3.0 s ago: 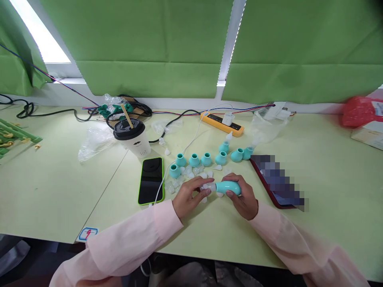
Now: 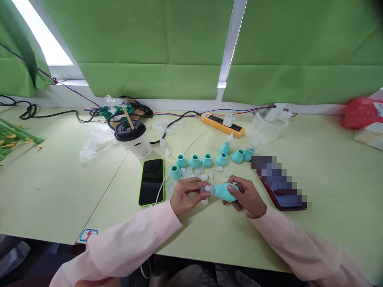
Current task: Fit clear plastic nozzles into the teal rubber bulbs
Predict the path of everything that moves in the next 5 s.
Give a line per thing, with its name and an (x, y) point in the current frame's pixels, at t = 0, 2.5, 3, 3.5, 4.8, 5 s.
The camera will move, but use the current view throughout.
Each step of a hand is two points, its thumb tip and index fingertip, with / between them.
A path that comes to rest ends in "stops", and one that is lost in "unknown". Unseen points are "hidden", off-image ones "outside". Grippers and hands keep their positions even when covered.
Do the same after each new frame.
teal rubber bulb: (226, 191) (197, 186) (199, 186) hidden (209, 211) (207, 210)
clear plastic nozzle base: (209, 190) (197, 174) (198, 176) hidden hidden hidden
left hand: (211, 195)/(213, 187) (201, 178)/(198, 171) (203, 183)/(202, 175) unknown

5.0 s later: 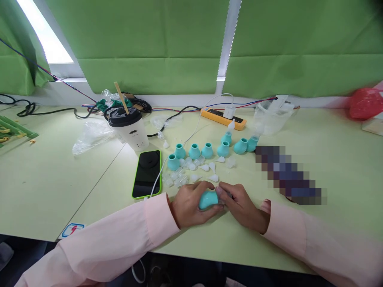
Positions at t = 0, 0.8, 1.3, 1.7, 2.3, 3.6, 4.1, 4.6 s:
teal rubber bulb: (208, 199) (197, 183) (198, 185) (197, 185) (197, 184) (197, 187) (200, 190) (200, 191)
clear plastic nozzle base: hidden (202, 171) (210, 175) (208, 172) (209, 175) (208, 181) (211, 186) (211, 186)
translucent nozzle tip: (214, 178) (214, 178) hidden hidden hidden (223, 169) (222, 183) (219, 183)
left hand: (222, 207)/(215, 191) (204, 178)/(203, 175) (209, 183)/(208, 177) (207, 179)/(206, 176) (212, 184)/(207, 175) (212, 188)/(211, 176) (217, 192)/(216, 184) (216, 191)/(217, 184)
right hand: (217, 191)/(226, 204) (220, 178)/(213, 170) (214, 184)/(211, 176) (213, 183)/(209, 176) (216, 180)/(213, 175) (228, 175)/(227, 172) (229, 178)/(227, 180) (221, 182)/(221, 184)

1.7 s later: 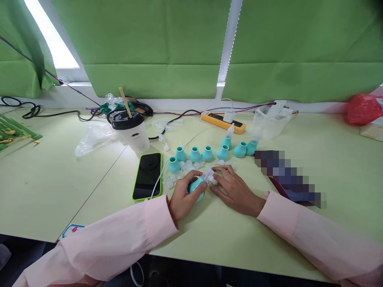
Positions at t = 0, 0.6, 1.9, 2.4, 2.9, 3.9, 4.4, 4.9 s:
teal rubber bulb: (197, 188) (197, 187) (197, 189) (199, 192) (199, 193) (200, 196) (199, 194) (246, 168)
clear plastic nozzle base: (208, 175) (209, 178) (208, 184) (211, 189) (210, 189) (210, 191) (211, 189) (251, 158)
translucent nozzle tip: hidden hidden (223, 172) (221, 186) (218, 185) (216, 187) (218, 186) (254, 151)
left hand: (206, 182)/(205, 179) (212, 187)/(207, 178) (212, 190)/(210, 179) (216, 195)/(215, 187) (215, 194)/(216, 187) (215, 196)/(217, 191) (217, 197)/(218, 186) (210, 192)/(216, 185)
right hand: (213, 186)/(209, 179) (216, 183)/(213, 178) (227, 178)/(226, 176) (228, 181)/(227, 183) (221, 185)/(221, 187) (219, 191)/(219, 193) (221, 188)/(221, 191) (253, 143)/(255, 148)

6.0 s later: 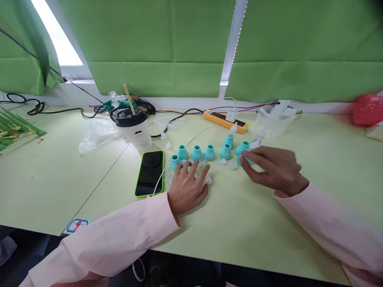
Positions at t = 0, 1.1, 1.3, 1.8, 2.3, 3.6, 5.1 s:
translucent nozzle tip: hidden hidden (218, 181) (221, 182) (225, 183) (231, 185) (231, 185)
left hand: (207, 184)/(210, 167) (203, 181)/(206, 177) (204, 182)/(208, 174) (212, 185)/(212, 170) (206, 180)/(206, 177) (216, 190)/(212, 183) (221, 201)/(217, 187)
right hand: (244, 159)/(239, 156) (220, 184)/(210, 180) (219, 184)/(216, 181) (219, 185)/(215, 183) (224, 184)/(215, 179) (232, 170)/(227, 171) (226, 194)/(222, 195)

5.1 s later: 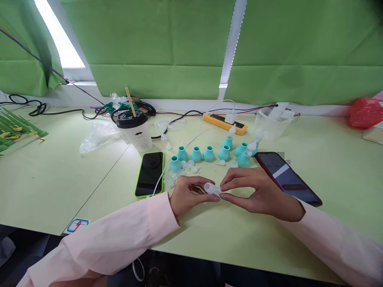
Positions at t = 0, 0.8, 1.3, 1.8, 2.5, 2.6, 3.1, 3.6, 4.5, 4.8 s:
left hand: (220, 201)/(216, 187) (218, 196)/(215, 184) (220, 199)/(220, 184) (221, 201)/(223, 187) (219, 200)/(219, 190) (218, 199)/(216, 190) (217, 196)/(215, 188) (214, 194)/(214, 185) stops
right hand: (224, 194)/(221, 195) (224, 192)/(218, 194) (221, 197)/(217, 184) (220, 202)/(217, 195) (220, 197)/(216, 182) (225, 184)/(221, 171) (231, 165)/(222, 155) (231, 168)/(222, 160) (226, 165)/(222, 154) (223, 169)/(220, 155)

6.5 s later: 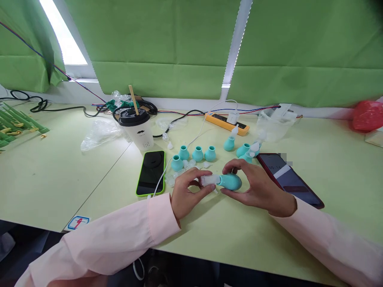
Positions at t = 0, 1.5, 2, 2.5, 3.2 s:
teal rubber bulb: (230, 183) (235, 185) (233, 188) (222, 185) (200, 189)
clear plastic nozzle base: (209, 181) (212, 187) (214, 192) (207, 190) (207, 184)
left hand: (215, 187)/(213, 175) (219, 194)/(218, 184) (219, 200)/(220, 189) (218, 198)/(214, 185) (215, 189)/(210, 190)
right hand: (225, 188)/(225, 171) (226, 192)/(221, 179) (224, 192)/(218, 181) (230, 175)/(225, 166) (231, 182)/(230, 185)

